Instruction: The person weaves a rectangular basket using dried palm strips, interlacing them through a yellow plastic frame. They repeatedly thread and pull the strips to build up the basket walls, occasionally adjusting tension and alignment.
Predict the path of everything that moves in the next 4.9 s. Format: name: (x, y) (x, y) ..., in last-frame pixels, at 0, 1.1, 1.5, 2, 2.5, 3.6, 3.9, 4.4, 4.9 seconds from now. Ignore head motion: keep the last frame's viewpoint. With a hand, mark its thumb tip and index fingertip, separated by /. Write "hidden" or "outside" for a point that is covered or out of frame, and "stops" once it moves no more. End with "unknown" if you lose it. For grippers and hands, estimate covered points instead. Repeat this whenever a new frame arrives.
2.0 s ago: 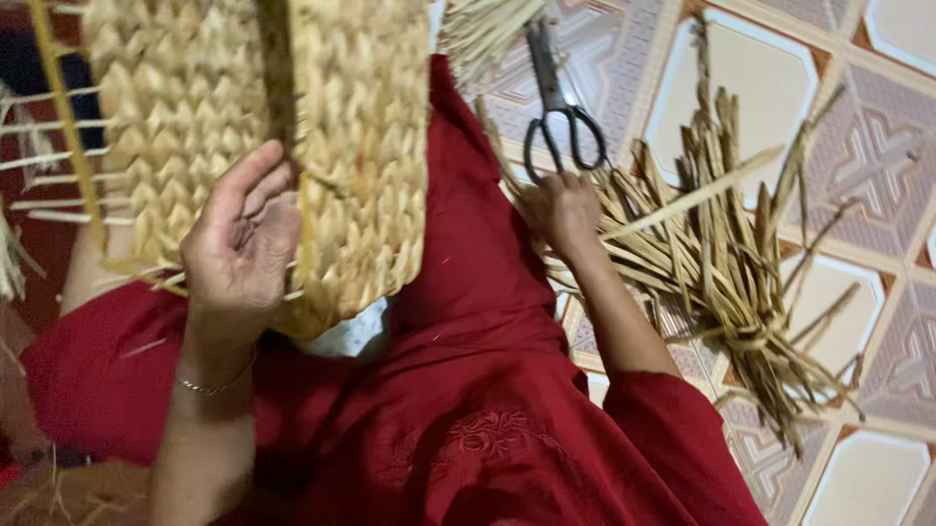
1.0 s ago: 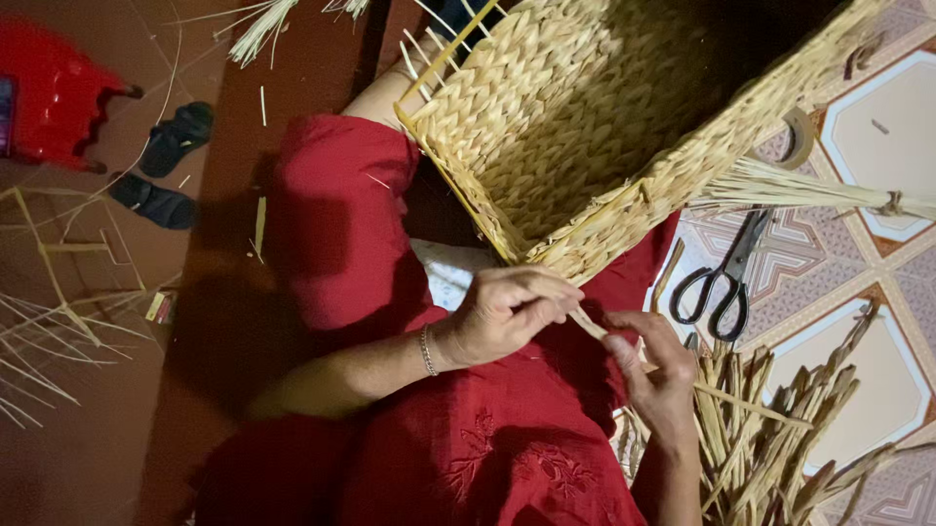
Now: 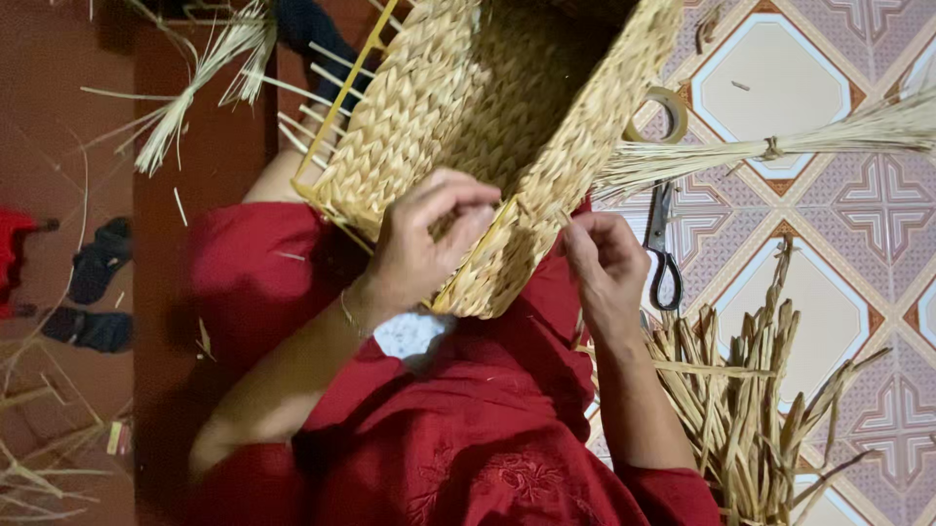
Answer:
long dried palm strip: (585, 285) (611, 317) (614, 291) (629, 301) (638, 294) (577, 303) (560, 329) (506, 284) (429, 198)
left hand: (484, 212)/(489, 198) (500, 196)/(507, 177) (505, 194)/(514, 177) (509, 181)/(514, 177) (464, 167)/(476, 169) (512, 205)/(503, 205) (506, 213)/(503, 212) (515, 236)/(511, 194) (439, 170)/(467, 191)
right hand: (574, 230)/(572, 232) (522, 198)/(526, 207) (522, 189)/(531, 207) (528, 190)/(532, 201) (535, 211)/(543, 204) (542, 268)/(554, 284) (525, 283)/(538, 302) (483, 298)/(486, 289) (529, 213)/(532, 212)

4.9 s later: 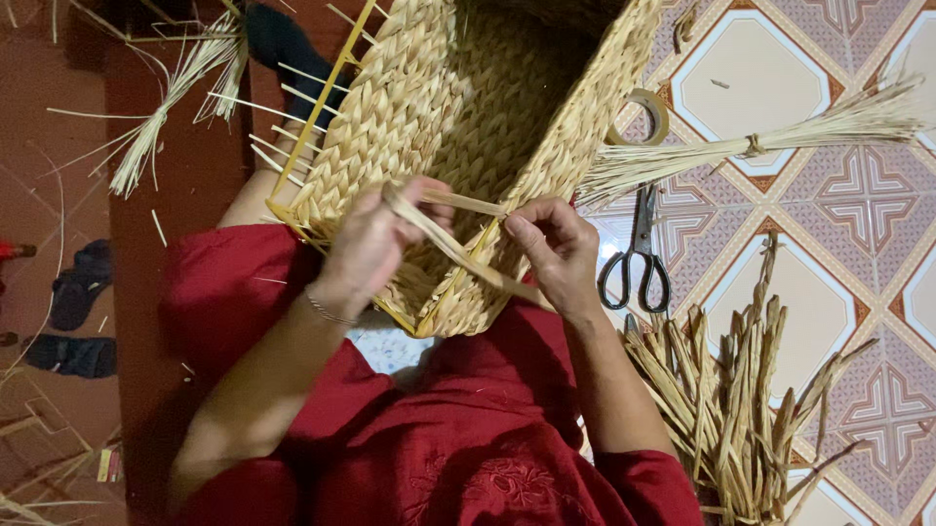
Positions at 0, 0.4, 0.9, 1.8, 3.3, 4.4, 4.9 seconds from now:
long dried palm strip: (409, 212) (281, 189) (164, 159) (165, 176) (303, 195) (305, 257) (362, 308)
left hand: (418, 184)/(448, 204) (285, 153)/(308, 161) (26, 113)/(44, 110) (44, 138)/(18, 141) (484, 216)/(485, 206) (494, 213)/(489, 203) (500, 214)/(501, 195)
right hand: (512, 223)/(516, 221) (519, 221)/(522, 219) (523, 219)/(526, 216) (510, 222)/(520, 216) (505, 231)/(517, 231) (495, 242)/(513, 225) (566, 261)/(567, 265)

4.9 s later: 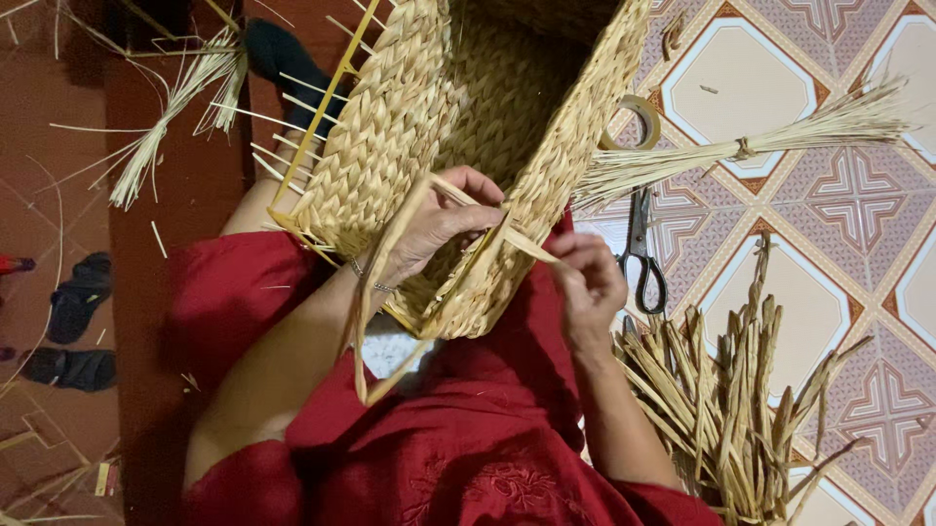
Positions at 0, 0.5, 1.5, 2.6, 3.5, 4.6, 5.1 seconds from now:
long dried palm strip: (363, 314) (554, 274) (586, 319) (577, 343) (589, 307) (333, 197) (202, 164)
left hand: (497, 219)/(498, 200) (490, 219)/(489, 211) (486, 219)/(480, 215) (480, 234)/(511, 222) (484, 242)/(490, 225) (336, 159)/(352, 166) (81, 129)/(95, 123)
right hand: (564, 264)/(564, 268) (700, 374)/(700, 377) (523, 266)/(518, 247) (521, 296)/(525, 312) (557, 279)/(564, 295) (481, 223)/(493, 218) (502, 235)/(507, 178)

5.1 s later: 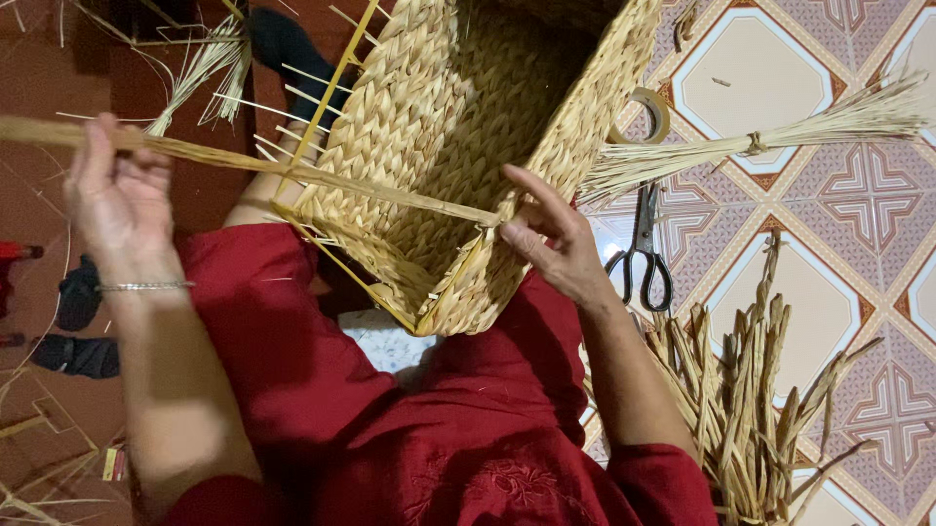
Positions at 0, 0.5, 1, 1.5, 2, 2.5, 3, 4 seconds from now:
long dried palm strip: (205, 155) (222, 166) (203, 177) (332, 193) (327, 184) (374, 150) (393, 232) (631, 363)
left hand: (85, 118)/(99, 112) (70, 102)/(58, 91) outside/(10, 116) (439, 188)/(447, 190) (485, 219)/(481, 203) (479, 219)/(486, 197) (486, 231)/(493, 214) (488, 244)/(493, 219)
right hand: (506, 229)/(512, 172) (501, 230)/(531, 203) (502, 228)/(513, 225) (506, 224)/(517, 225) (506, 228)/(518, 226) (507, 231)/(515, 222) (529, 257)/(531, 258) (700, 431)/(719, 430)

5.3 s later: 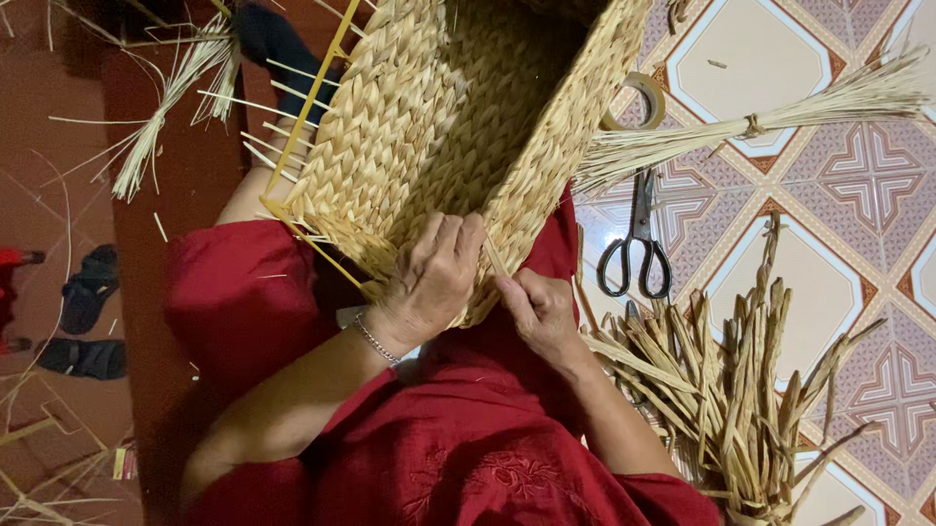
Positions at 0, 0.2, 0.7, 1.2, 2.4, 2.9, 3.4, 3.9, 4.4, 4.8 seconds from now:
long dried palm strip: (570, 329) (561, 336) (487, 341) (446, 263) (218, 155) (233, 173) (198, 180) (284, 234) (313, 213) (361, 210)
left hand: (461, 245)/(471, 219) (464, 242)/(471, 226) (482, 245)/(468, 235) (460, 214)/(467, 225) (132, 109)/(135, 100) (99, 114)/(76, 84) (13, 124)/(60, 142) (425, 204)/(428, 194) (469, 225)/(464, 205) (474, 231)/(471, 210)
right hand: (502, 280)/(520, 301) (507, 284)/(516, 307) (484, 332)/(492, 344) (477, 218)/(480, 202) (498, 241)/(527, 180) (484, 241)/(506, 231) (485, 237)/(507, 233) (490, 237)/(509, 233) (491, 239)/(507, 233) (490, 239)/(502, 226)

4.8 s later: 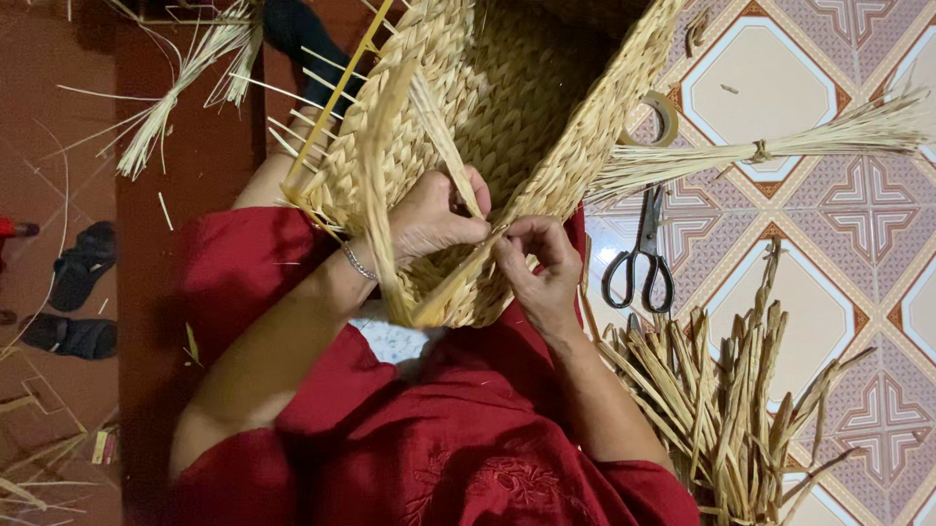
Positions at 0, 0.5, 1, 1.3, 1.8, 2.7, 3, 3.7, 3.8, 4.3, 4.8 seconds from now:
long dried palm strip: (374, 205) (329, 219) (328, 247) (378, 282) (569, 287) (569, 309) (572, 329) (536, 360) (537, 358) (471, 355) (386, 235)
left hand: (484, 234)/(483, 213) (480, 229)/(479, 214) (475, 231)/(485, 210) (495, 229)/(494, 218) (493, 232)/(503, 222) (491, 225)/(489, 208) (492, 257)/(484, 220) (487, 254)/(489, 222) (491, 251)/(493, 220) (488, 247)/(484, 231) (397, 194)/(415, 198)
right hand: (501, 243)/(513, 231) (497, 243)/(508, 233) (497, 252)/(509, 235) (531, 258)/(532, 261) (675, 357)/(671, 353) (554, 293)/(554, 270) (509, 281)/(521, 287) (510, 326)/(521, 351) (513, 329)/(523, 353) (485, 361)/(491, 368) (493, 235)/(494, 225)

